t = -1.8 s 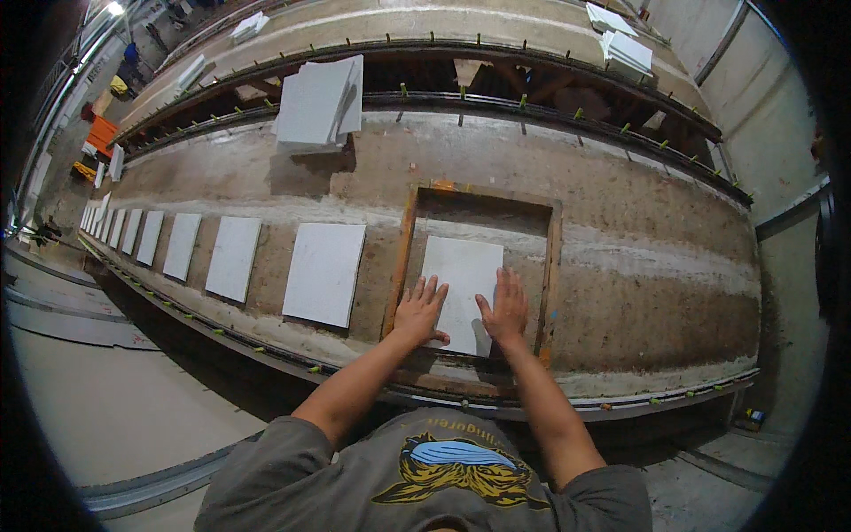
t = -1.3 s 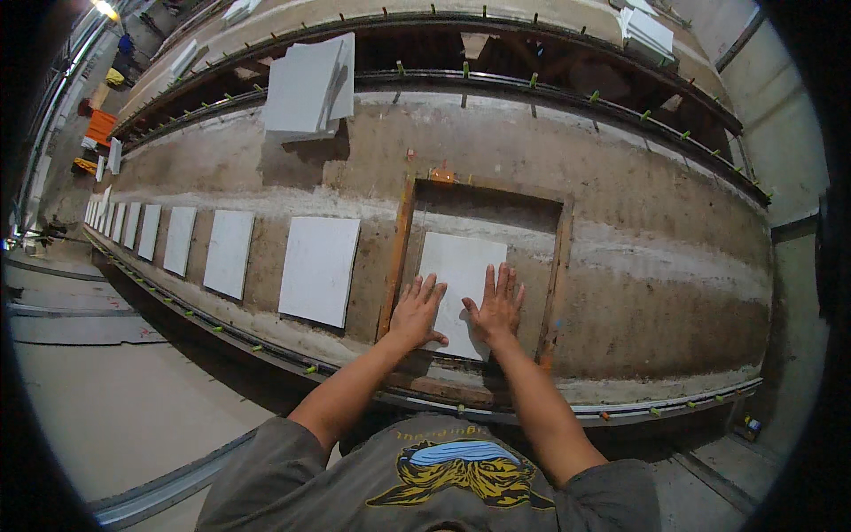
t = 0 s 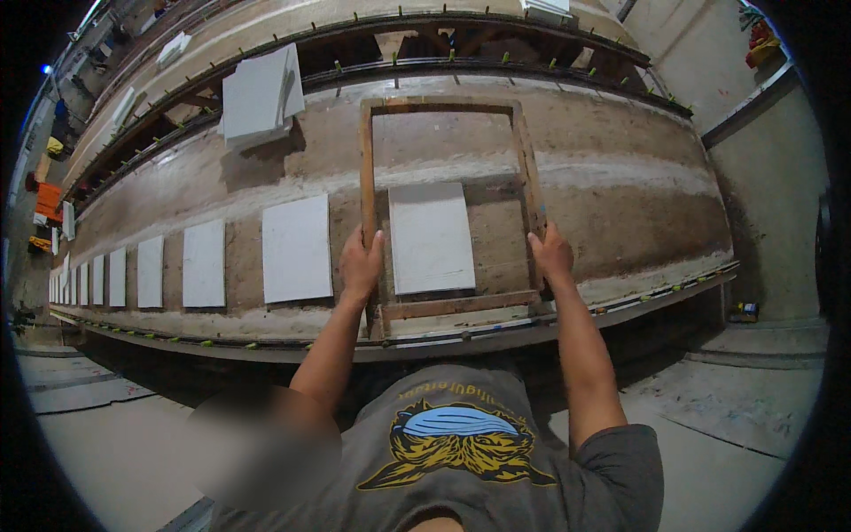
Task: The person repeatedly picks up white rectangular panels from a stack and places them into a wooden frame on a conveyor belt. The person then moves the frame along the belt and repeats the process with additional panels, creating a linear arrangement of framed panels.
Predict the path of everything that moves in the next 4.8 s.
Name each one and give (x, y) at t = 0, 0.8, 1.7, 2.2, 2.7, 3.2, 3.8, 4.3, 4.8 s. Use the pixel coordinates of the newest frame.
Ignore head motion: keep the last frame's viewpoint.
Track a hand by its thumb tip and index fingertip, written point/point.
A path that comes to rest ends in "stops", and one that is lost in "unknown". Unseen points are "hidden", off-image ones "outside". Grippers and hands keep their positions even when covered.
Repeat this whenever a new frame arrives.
wooden frame: (452, 206) (542, 219) (562, 223) (562, 222) (568, 209) stops
white rectangular panel: (255, 94) (255, 94) (255, 94) (255, 94) (255, 94) (255, 94) (255, 100) (246, 103) (217, 139)
left hand: (382, 234)/(369, 228) (489, 242)/(471, 233) (510, 252)/(492, 241) (509, 255)/(493, 242) (497, 245)/(481, 234) (364, 185)/(352, 183) (265, 151)/(272, 156) (249, 137)/(262, 142) (229, 161)/(232, 166)
right hand: (532, 236)/(546, 224) (599, 241)/(608, 228) (611, 248)/(621, 236) (610, 252)/(620, 239) (585, 232)/(602, 209) (387, 190)/(398, 168) (279, 123)/(306, 116) (281, 112)/(285, 116) (279, 131)/(296, 133)

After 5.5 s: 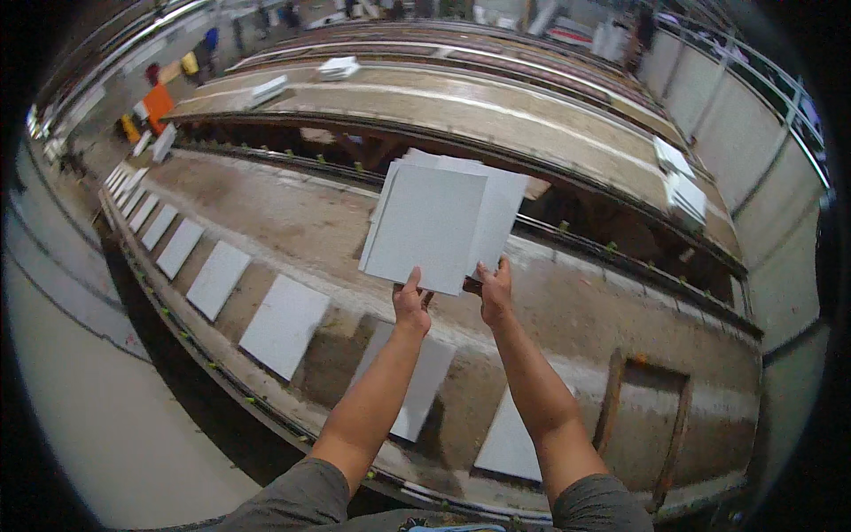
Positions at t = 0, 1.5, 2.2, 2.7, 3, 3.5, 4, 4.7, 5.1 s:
white rectangular panel: (425, 226) (676, 308) (656, 294) (679, 345) (647, 414) (629, 437) stops
white rectangular panel: (416, 225) (661, 304) (649, 294) (662, 292) stops
white rectangular panel: (487, 217) (688, 303) (672, 286) (680, 291) stops
left hand: (414, 268)/(413, 265) (639, 331)/(610, 323) (623, 318)/(603, 312) (637, 373)/(629, 364) (601, 437)/(593, 431) (587, 453)/(577, 454) (579, 454)/(570, 453) (577, 456)/(572, 454) (582, 456)/(584, 440)
right hand: (480, 261)/(487, 253) (670, 337)/(678, 323) (654, 328)/(664, 316) (676, 358)/(674, 356) (648, 421)/(649, 417) (630, 443)/(633, 438) (627, 445)/(630, 441) (625, 447)/(631, 438) (621, 449)/(635, 427)

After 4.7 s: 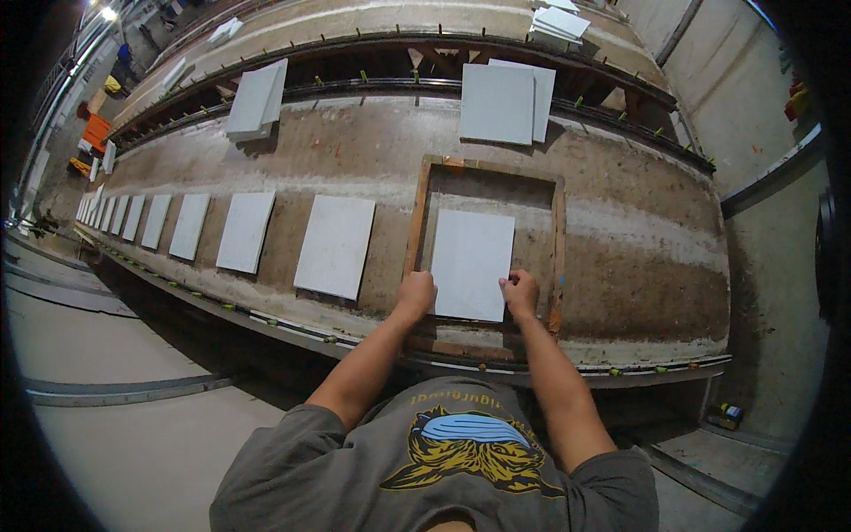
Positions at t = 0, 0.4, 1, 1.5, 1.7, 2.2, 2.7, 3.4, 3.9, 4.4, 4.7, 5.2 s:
wooden frame: (484, 259) (484, 259) (485, 262) (484, 262) (487, 258) (575, 235) (593, 266) (600, 275) stops
left hand: (430, 287)/(426, 286) (431, 285)/(432, 268) (429, 273)/(418, 254) (413, 270)/(400, 261) (414, 264)/(401, 256) (507, 248)/(492, 230) (539, 279)/(523, 264) (541, 289)/(527, 275) (540, 286)/(523, 271) (523, 184)/(504, 180) (511, 162)/(491, 151) (499, 151)/(484, 145)
right hand: (502, 281)/(511, 271) (495, 283)/(509, 256) (531, 282)/(551, 267) (544, 302)/(558, 296) (551, 298)/(565, 295) (626, 282)/(637, 275) (636, 304)/(646, 297) (639, 312)/(649, 304) (636, 306)/(653, 293) (549, 191)/(558, 179) (512, 153)/(522, 149) (507, 134)/(511, 134)

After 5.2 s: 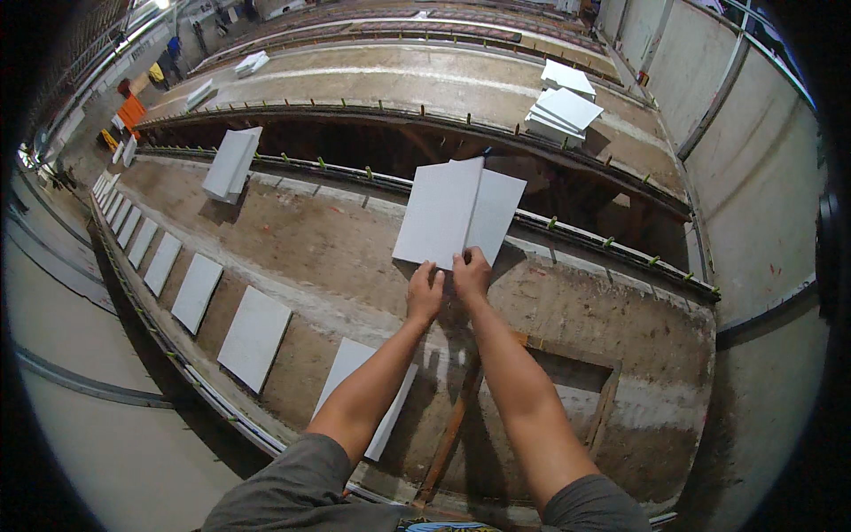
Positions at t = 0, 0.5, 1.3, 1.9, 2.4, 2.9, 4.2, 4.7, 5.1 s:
white rectangular panel: (439, 213) (455, 233) (537, 439) (513, 443) stops
left hand: (442, 274)/(430, 262) (403, 268)/(395, 256) (485, 430)/(481, 413) (464, 434)/(458, 428) (459, 432)/(455, 429) (458, 431)/(455, 428) (477, 458)/(493, 405) (447, 439)/(434, 413) (454, 438)/(444, 414)
right hand: (456, 255)/(464, 254) (496, 305)/(500, 296) (566, 438)/(578, 426) (541, 443)/(551, 432) (539, 443)/(551, 432) (539, 443)/(550, 433) (519, 435)/(556, 408) (563, 480)/(587, 468) (579, 485)/(602, 472)

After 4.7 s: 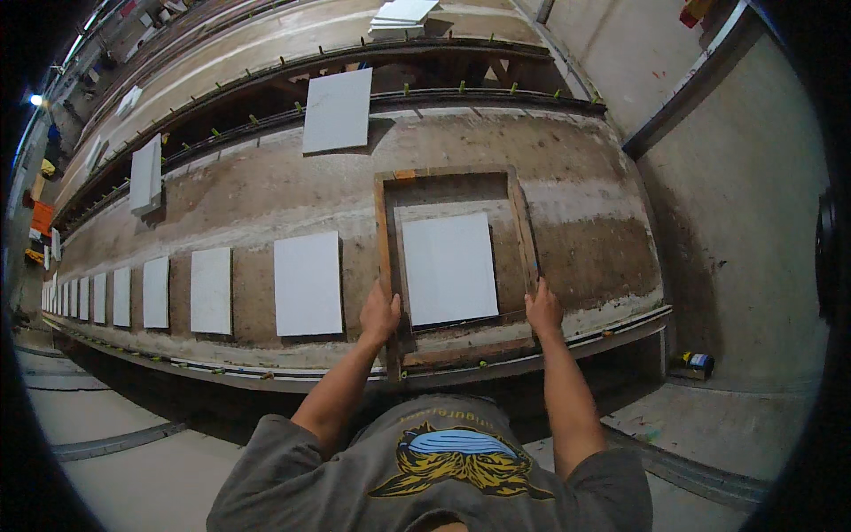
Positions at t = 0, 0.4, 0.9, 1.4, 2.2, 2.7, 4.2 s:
wooden frame: (456, 266) (465, 261) (523, 217) (561, 236) (570, 248) (570, 247) (579, 245)
left hand: (398, 298)/(376, 281) (399, 289)/(381, 273) (461, 244)/(444, 225) (512, 265)/(493, 249) (518, 275)/(499, 260) (518, 277)/(498, 262) (359, 161)/(345, 164)
right hand: (527, 297)/(543, 278) (541, 290)/(556, 271) (587, 252)/(601, 234) (611, 266)/(621, 251) (616, 278)/(624, 263) (614, 279)/(624, 262) (367, 150)/(385, 136)

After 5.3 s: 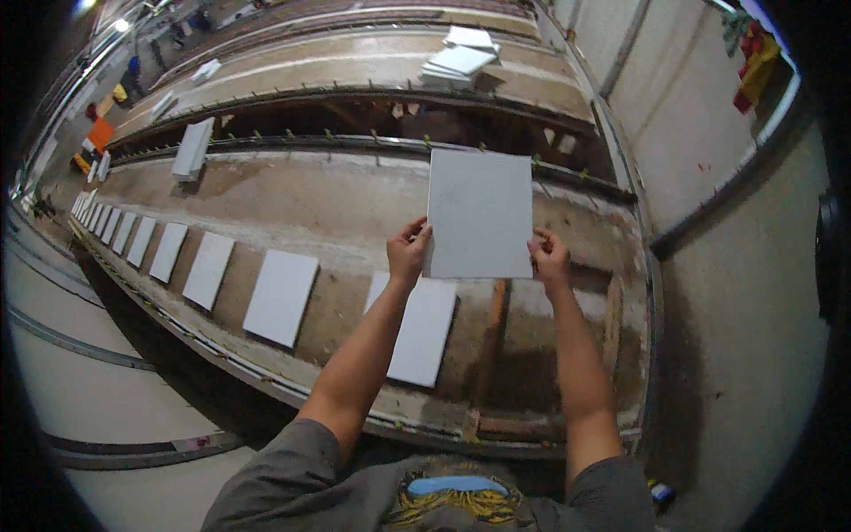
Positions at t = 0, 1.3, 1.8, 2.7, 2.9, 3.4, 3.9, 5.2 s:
white rectangular panel: (480, 214) (541, 345) (539, 347) (534, 346) stops
left hand: (430, 227)/(428, 218) (495, 352)/(491, 351) (494, 355)/(489, 354) (491, 356)/(486, 353) (493, 356)/(487, 355) (494, 356)/(488, 356) (507, 369)/(512, 329) (477, 354)/(459, 341)
right hand: (530, 242)/(534, 232) (564, 365)/(568, 357) (563, 366)/(567, 358) (563, 367)/(567, 361) (563, 367)/(567, 360) (562, 368)/(567, 361) (555, 359)/(572, 338) (586, 385)/(600, 381)

